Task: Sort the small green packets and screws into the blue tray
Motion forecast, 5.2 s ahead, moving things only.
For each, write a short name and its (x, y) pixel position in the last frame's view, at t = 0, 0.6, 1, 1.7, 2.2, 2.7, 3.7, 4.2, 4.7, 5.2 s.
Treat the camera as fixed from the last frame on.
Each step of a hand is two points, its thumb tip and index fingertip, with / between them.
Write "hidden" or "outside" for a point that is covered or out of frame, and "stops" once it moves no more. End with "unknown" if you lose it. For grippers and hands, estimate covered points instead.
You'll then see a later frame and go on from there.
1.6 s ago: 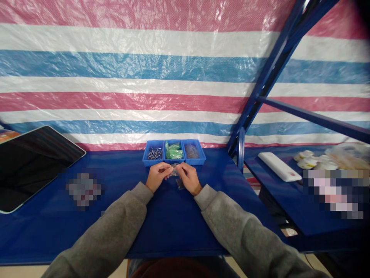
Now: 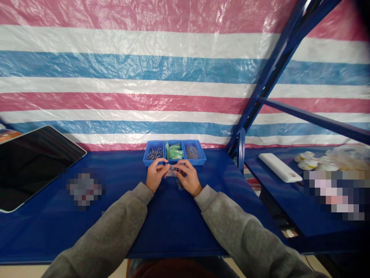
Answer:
small clear plastic bag: (172, 171) (174, 168) (172, 167) (173, 167) (192, 152) hidden hidden hidden hidden hidden
small clear plastic bag: (180, 184) (180, 184) (180, 184) (180, 184) (180, 184) (183, 181) (175, 167) stops
left hand: (170, 165)/(168, 162) (172, 168)/(172, 166) (171, 166)/(168, 159) (169, 165)/(170, 163) (174, 171)/(176, 170) (182, 187)/(185, 185) (173, 169)/(173, 167) (173, 169)/(172, 169) (173, 169)/(171, 171) (172, 169)/(172, 168)
right hand: (176, 171)/(172, 167) (177, 168)/(175, 166) (178, 169)/(173, 165) (178, 167)/(178, 170) (194, 156)/(196, 152) (189, 160)/(187, 159) unknown

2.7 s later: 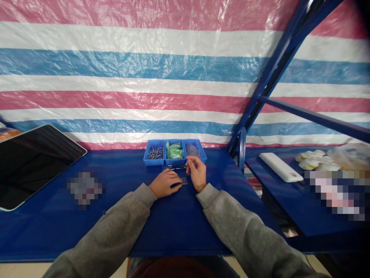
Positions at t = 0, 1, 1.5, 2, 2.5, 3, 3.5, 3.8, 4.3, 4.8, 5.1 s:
small clear plastic bag: (183, 181) (176, 167) (174, 167) (174, 168) (174, 169) (175, 167) (175, 165) (176, 165) (175, 166) stops
left hand: (182, 187)/(185, 185) (173, 169)/(173, 167) (173, 169)/(172, 169) (173, 169)/(171, 171) (172, 169)/(172, 167) (173, 169)/(173, 168) (173, 169)/(173, 169) (175, 171)/(174, 171) (173, 171)/(173, 171) (171, 169)/(172, 168) (170, 167)/(171, 166)

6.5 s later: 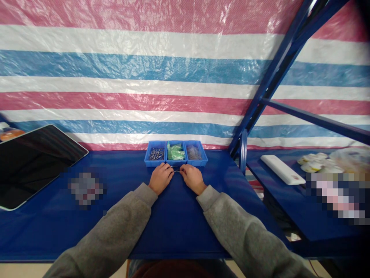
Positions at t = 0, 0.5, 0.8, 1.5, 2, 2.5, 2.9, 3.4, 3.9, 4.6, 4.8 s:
small metal screw: (177, 171) (176, 171) (174, 167) (176, 168) (176, 168) (174, 169) (174, 169) (174, 170) (174, 170) (171, 167) (171, 169)
left hand: (174, 173)/(174, 174) (175, 171)/(175, 172) (172, 168)/(173, 170) (173, 169)/(174, 170) (174, 170)/(174, 171) (172, 168)/(171, 175) (172, 168)/(171, 176) (172, 169)/(173, 171) (173, 170)/(172, 172) (167, 165)/(171, 165) (168, 164)/(172, 164)
right hand: (181, 171)/(180, 172) (178, 170)/(178, 171) (179, 168)/(177, 169) (181, 167)/(179, 171) (180, 167)/(179, 172) (178, 170)/(176, 171) (178, 169)/(177, 173) (177, 170)/(178, 178) (177, 171)/(178, 181) (179, 168)/(180, 178) (180, 166)/(180, 175)

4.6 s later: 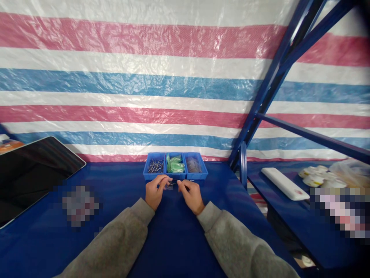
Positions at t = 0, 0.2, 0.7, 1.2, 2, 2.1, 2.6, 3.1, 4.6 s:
left hand: (167, 181)/(171, 180) (169, 179)/(172, 179) (174, 181)/(176, 179) stops
right hand: (179, 184)/(180, 195) (180, 181)/(180, 191) (185, 176)/(182, 178) (179, 181)/(176, 181) (180, 180)/(177, 181) (180, 180)/(177, 181) (178, 181)/(178, 186) (182, 178)/(179, 179) (178, 183)/(178, 188)

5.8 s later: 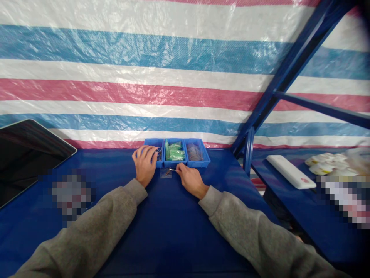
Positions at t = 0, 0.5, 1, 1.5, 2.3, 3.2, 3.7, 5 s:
small metal screw: (172, 169) (174, 167) (174, 166) (174, 167) (174, 167) (173, 166) (173, 168) (157, 154)
left hand: (158, 155)/(160, 150) (171, 171)/(173, 169) (170, 168)/(172, 167) (170, 169)/(171, 168) (171, 169)/(171, 168) (171, 169)/(172, 167) (170, 168)/(171, 168) (156, 155)/(159, 153)
right hand: (178, 171)/(177, 172) (180, 168)/(177, 170) (179, 168)/(175, 167) (179, 167)/(176, 169) (179, 167)/(176, 170) (179, 168)/(175, 169) (178, 169)/(175, 172) (171, 181)/(166, 177)

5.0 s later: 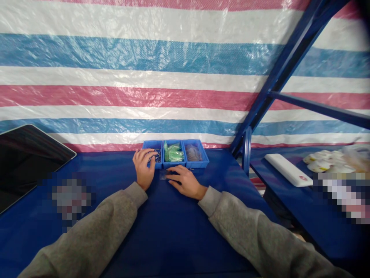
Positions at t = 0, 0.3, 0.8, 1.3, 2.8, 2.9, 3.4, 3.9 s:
small clear plastic bag: (165, 175) (166, 177) (172, 169) stops
left hand: (155, 157)/(158, 155) (159, 161)/(163, 162) (169, 169)/(171, 163) (170, 171)/(171, 170) (172, 173)/(172, 171) (172, 172)/(171, 174) (171, 172)/(171, 170) (172, 173)/(173, 173)
right hand: (171, 182)/(165, 178) (168, 184)/(165, 177) (177, 170)/(173, 171) (176, 171)/(174, 171) (177, 170)/(175, 171) (177, 170)/(175, 171) stops

